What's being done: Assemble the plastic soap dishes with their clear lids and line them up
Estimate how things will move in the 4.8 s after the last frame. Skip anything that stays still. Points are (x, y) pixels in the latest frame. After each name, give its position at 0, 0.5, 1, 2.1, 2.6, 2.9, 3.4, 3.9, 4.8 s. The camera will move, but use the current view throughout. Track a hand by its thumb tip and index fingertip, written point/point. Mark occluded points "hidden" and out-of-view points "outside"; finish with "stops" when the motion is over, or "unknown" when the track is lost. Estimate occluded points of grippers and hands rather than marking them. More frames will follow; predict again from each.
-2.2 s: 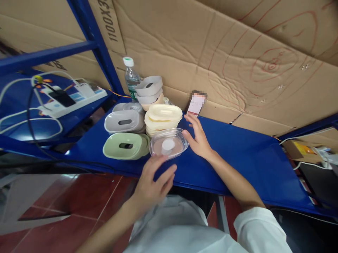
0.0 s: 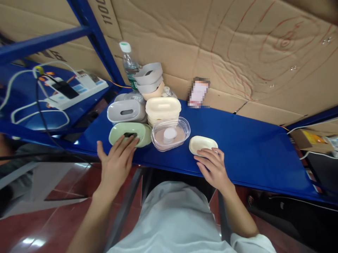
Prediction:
cream soap dish base: (203, 145) (211, 144) hidden hidden hidden hidden hidden hidden hidden
green slotted soap tray: (127, 134) (195, 156) (210, 144) (207, 146) stops
clear lid with sticker: (171, 133) (171, 133) (171, 133) (171, 133) (171, 133) (171, 134) (174, 135) (208, 159) (208, 144)
left hand: (134, 150)/(139, 139) (193, 173)/(201, 172) (194, 157)/(205, 151) (194, 158)/(201, 152) (170, 147)/(173, 146) (170, 147)/(173, 146) (174, 144)/(171, 143) (203, 152)/(203, 151) (198, 157)/(201, 145)
right hand: (199, 163)/(194, 159) (202, 175)/(211, 178) (218, 158)/(219, 149) (213, 159)/(212, 149) (214, 158)/(214, 148) (214, 158)/(214, 147) (213, 159)/(213, 146) (211, 168)/(219, 162) (212, 158)/(218, 143)

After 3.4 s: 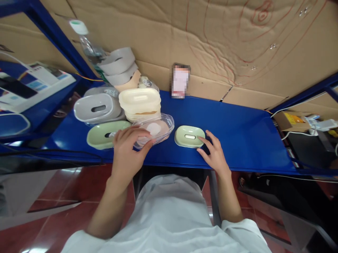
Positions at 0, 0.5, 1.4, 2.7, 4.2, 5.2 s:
green slotted soap tray: (190, 136) (191, 135) (192, 137) (212, 122) (230, 107) (230, 107)
clear lid with sticker: (153, 129) (191, 150) (192, 134) (212, 120) (230, 105) (230, 105)
left hand: (153, 138)/(150, 138) (185, 144)/(186, 142) (183, 149)/(185, 136) (183, 152)/(185, 137) (184, 153)/(187, 149) (146, 146)/(141, 134)
right hand: (199, 149)/(198, 137) (197, 158)/(201, 151) (198, 148)/(203, 132) (218, 132)/(223, 117) (180, 98)/(175, 88) (175, 133)/(166, 129)

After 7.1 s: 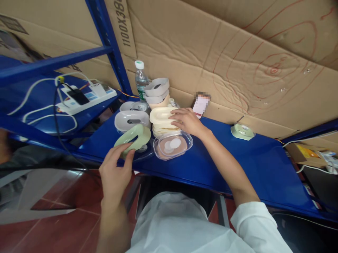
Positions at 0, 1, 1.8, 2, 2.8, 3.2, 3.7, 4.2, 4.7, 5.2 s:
green slotted soap tray: (133, 138) (212, 161) (211, 163) (205, 165) (206, 165) (206, 165) (204, 166) stops
clear lid with sticker: (175, 143) (175, 143) (175, 143) (175, 143) (227, 159) (209, 164) (204, 164) stops
left hand: (133, 151)/(133, 145) (210, 172)/(216, 170) (203, 173)/(207, 166) (199, 175)/(204, 169) (196, 174)/(200, 164) (197, 176)/(200, 157) (196, 175)/(196, 157) (197, 175)/(197, 158) stops
right hand: (170, 124)/(167, 120) (222, 179)/(227, 164) (223, 174)/(222, 161) (209, 165)/(202, 153) (242, 152)/(235, 152) (215, 159)/(211, 154) (199, 175)/(201, 155) (199, 176)/(200, 156) (199, 178)/(201, 158) (197, 178)/(200, 157)

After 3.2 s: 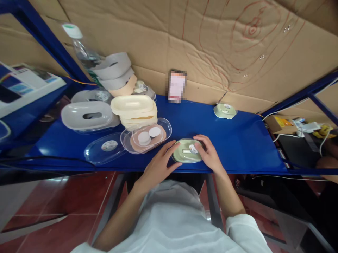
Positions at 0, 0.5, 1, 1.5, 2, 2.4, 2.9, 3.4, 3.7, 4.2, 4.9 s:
green slotted soap tray: (187, 151) (185, 152) (185, 152) (185, 153) (185, 154) (209, 148) (226, 127) (226, 128) (228, 124) stops
clear lid with sticker: (191, 149) (186, 150) (186, 150) (186, 151) (185, 152) (210, 146) (227, 125) (227, 125) (229, 122) stops
clear lid with sticker: (142, 138) (142, 138) (142, 138) (142, 138) (142, 138) (142, 138) (142, 138) (141, 139) (142, 138) (158, 142) (198, 138)
left hand: (180, 163)/(180, 143) (179, 162)/(177, 144) (179, 162)/(178, 145) (179, 163)/(180, 147) (179, 164)/(180, 147) (166, 176)/(170, 164) (131, 177)/(136, 175) (147, 151)/(148, 141) (145, 150)/(148, 146) (145, 152)/(149, 148) (94, 151)/(84, 137)
right hand: (196, 143)/(193, 138) (181, 162)/(181, 141) (182, 162)/(181, 142) (182, 164)/(182, 144) (180, 165)/(181, 143) (210, 158)/(209, 147) (215, 154)/(210, 145) (228, 139)/(230, 130) (223, 132)/(230, 123) (168, 154)/(161, 149) (199, 153)/(197, 146)

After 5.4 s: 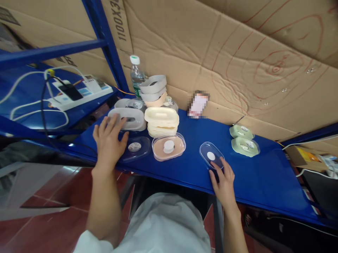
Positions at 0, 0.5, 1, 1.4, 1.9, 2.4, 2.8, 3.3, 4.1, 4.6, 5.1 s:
clear lid with sticker: (212, 155) (217, 155) (217, 155) (217, 155) (224, 155) (223, 156) (225, 157) (205, 166) (206, 163) (208, 164) (210, 165)
cream soap dish base: (162, 116) (161, 116) (202, 158) (185, 165) hidden hidden hidden hidden hidden hidden hidden
grey slotted soap tray: (127, 119) (124, 114) (137, 112) (205, 174) (200, 169) (196, 169) (199, 168) (203, 170) (205, 167) (208, 167) (209, 168)
left hand: (129, 130)/(125, 120) (129, 127)/(126, 119) (140, 134)/(139, 120) (197, 188)/(214, 182) (193, 183)/(204, 178) (191, 182)/(197, 176) (187, 179)/(196, 169) (190, 180)/(198, 166) (193, 176)/(198, 165) (195, 176)/(203, 166) (198, 176)/(205, 165)
right hand: (212, 173)/(211, 163) (169, 126)/(166, 120) (205, 177)/(204, 171) (216, 182)/(211, 170) (222, 171)/(219, 164) (204, 187)/(200, 176) (225, 172)/(225, 172) (217, 165)/(214, 160) (203, 179)/(204, 160) (203, 184)/(208, 164) (202, 183)/(210, 163)

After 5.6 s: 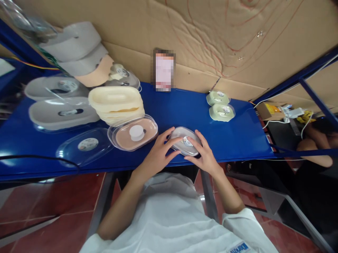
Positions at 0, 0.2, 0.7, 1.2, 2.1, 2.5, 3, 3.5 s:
clear lid with sticker: (185, 141) (186, 141) (237, 140) (239, 105) (236, 103) stops
grey slotted soap tray: (185, 143) (186, 144) (236, 142) (238, 107) stops
cream soap dish base: (115, 98) (115, 98) (115, 98) (115, 98) (112, 98) (117, 94) (180, 116) (183, 126)
grey slotted soap tray: (66, 113) (66, 113) (66, 113) (66, 113) (66, 113) (67, 117) (61, 122) (53, 119)
left hand: (178, 151)/(182, 138) (179, 151)/(181, 134) (178, 153)/(182, 140) (135, 164)/(143, 161) (79, 130)/(67, 113) (71, 123)/(69, 120) (67, 133)/(65, 127) (62, 135)/(54, 129)
right hand: (186, 157)/(188, 137) (187, 157)/(187, 140) (240, 151)/(242, 140) (239, 110)/(246, 102) (135, 108)/(123, 104) (132, 102)/(126, 99) (188, 130)/(188, 125) (189, 137)/(189, 134)

